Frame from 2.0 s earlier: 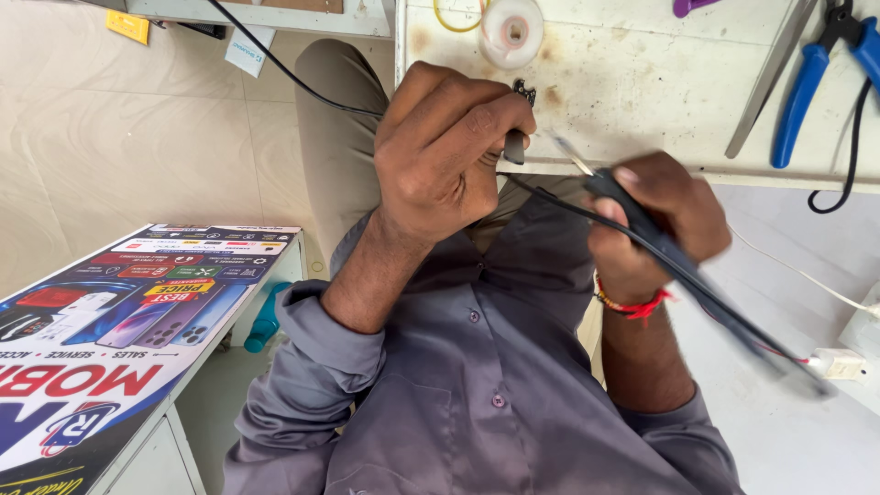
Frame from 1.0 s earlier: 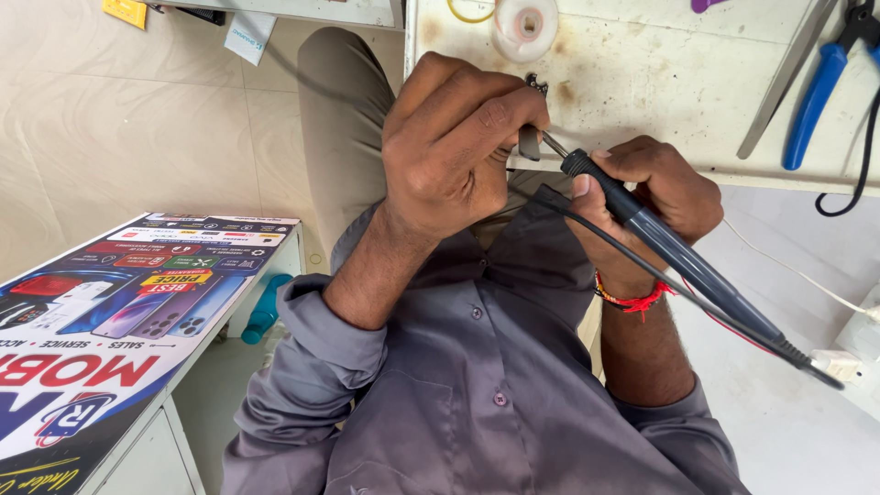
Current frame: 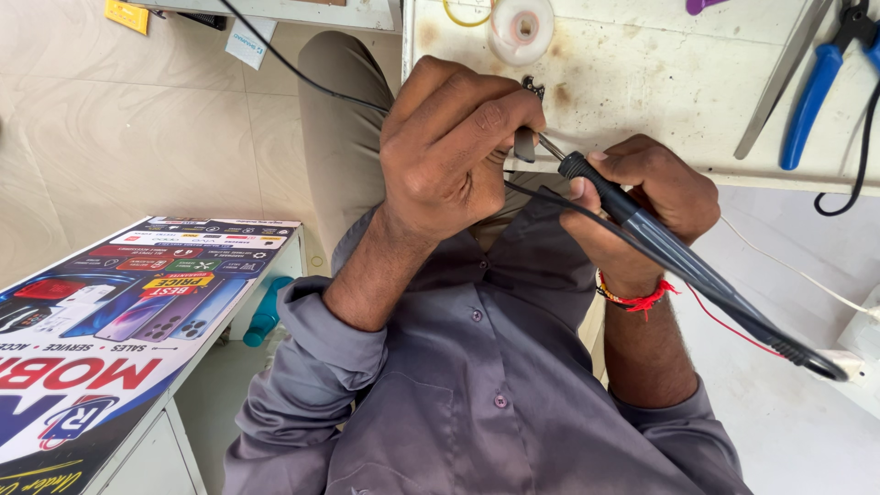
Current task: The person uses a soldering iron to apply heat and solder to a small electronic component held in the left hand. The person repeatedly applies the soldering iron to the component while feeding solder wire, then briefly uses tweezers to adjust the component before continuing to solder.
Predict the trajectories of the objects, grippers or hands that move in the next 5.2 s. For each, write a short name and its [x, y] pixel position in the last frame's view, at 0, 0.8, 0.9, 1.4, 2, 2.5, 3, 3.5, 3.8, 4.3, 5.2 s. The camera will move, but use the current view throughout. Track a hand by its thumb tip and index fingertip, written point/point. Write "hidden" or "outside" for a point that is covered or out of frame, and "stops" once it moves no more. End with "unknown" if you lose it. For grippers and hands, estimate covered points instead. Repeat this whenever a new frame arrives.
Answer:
dark blue soldering iron: [660, 242] [659, 239] [661, 242] [659, 241] [652, 241] [599, 262] [568, 266] [570, 265] [573, 265] [616, 262] [615, 258]
right hand: [572, 169]/[600, 168] [584, 161]/[604, 165] [577, 165]/[604, 170] [578, 168]/[603, 171] [576, 163]/[600, 173] [537, 190]/[574, 188] [522, 200]/[556, 199] [527, 202]/[559, 201] [532, 202]/[563, 196] [572, 196]/[599, 185] [555, 190]/[586, 185]

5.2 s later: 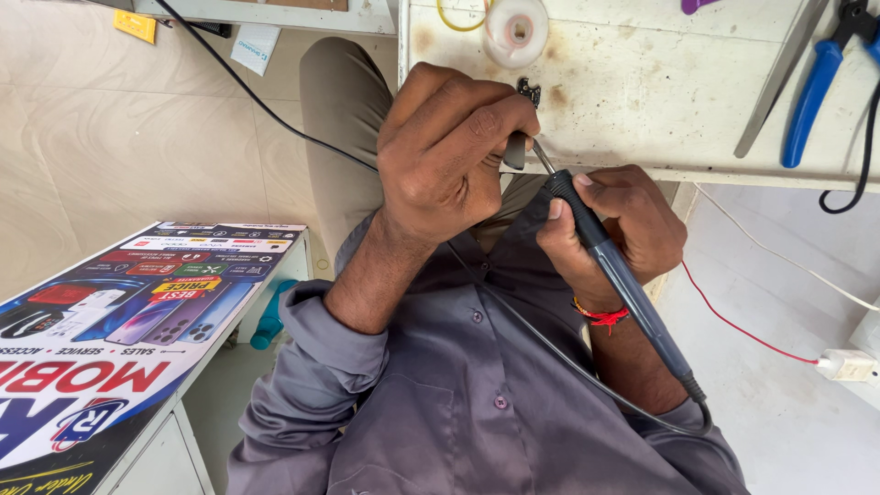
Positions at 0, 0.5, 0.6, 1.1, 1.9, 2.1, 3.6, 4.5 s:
dark blue soldering iron: [610, 261] [611, 258] [608, 259] [614, 259] [620, 259] [622, 260] [591, 268] [614, 257]
right hand: [551, 194]/[581, 189] [553, 188]/[584, 183] [551, 190]/[581, 185] [554, 192]/[585, 187] [559, 192]/[588, 187] [560, 189]/[590, 186] [560, 212]/[597, 209] [553, 191]/[587, 193]

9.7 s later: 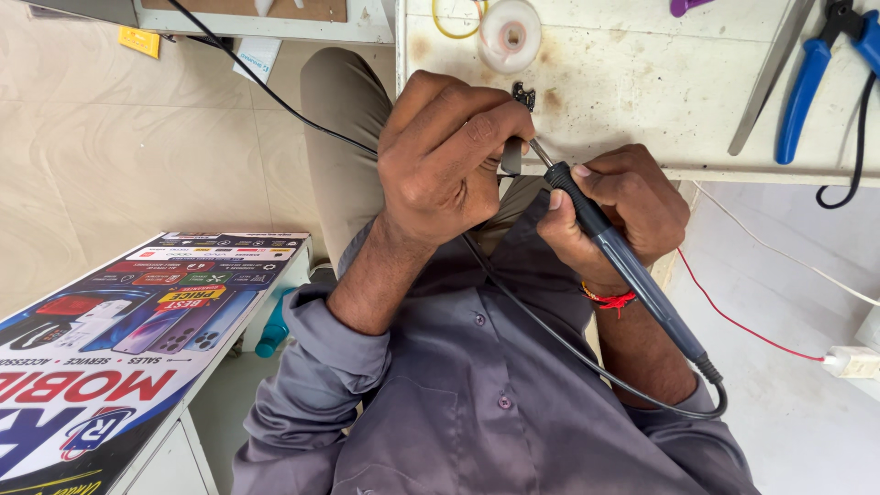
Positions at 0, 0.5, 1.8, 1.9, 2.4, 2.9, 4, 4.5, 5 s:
dark blue soldering iron: [619, 250] [621, 251] [627, 254] [626, 254] [624, 253] [625, 251] [629, 253] [600, 278] [635, 245]
right hand: [552, 185]/[587, 184] [553, 182]/[586, 183] [554, 186]/[588, 187] [553, 185]/[587, 187] [552, 188]/[586, 186] [551, 188]/[587, 187] [554, 187]/[589, 186] [571, 224]/[608, 213] [584, 179]/[615, 169]

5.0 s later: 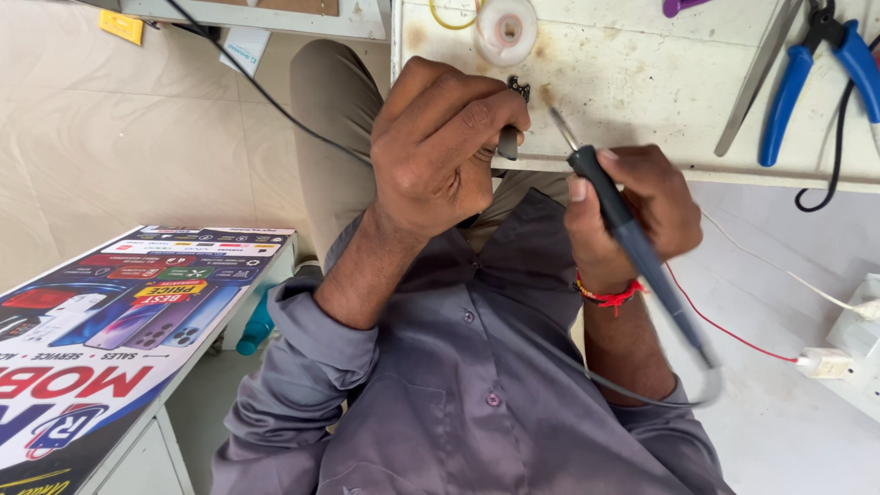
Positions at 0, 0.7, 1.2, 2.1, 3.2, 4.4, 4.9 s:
dark blue soldering iron: [631, 239] [620, 243] [627, 241] [627, 241] [642, 238] [651, 85] [619, 127]
left hand: [492, 115]/[519, 110] [491, 114]/[515, 108] [490, 110]/[517, 109] [491, 109]/[520, 108] [497, 107]/[520, 108] [474, 121]/[514, 112] [482, 114]/[517, 105]
right hand: [581, 174]/[612, 163] [556, 178]/[588, 163] [551, 202]/[579, 165] [548, 179]/[580, 168] [584, 174]/[617, 151] [664, 100]/[656, 28] [632, 127]/[613, 95]

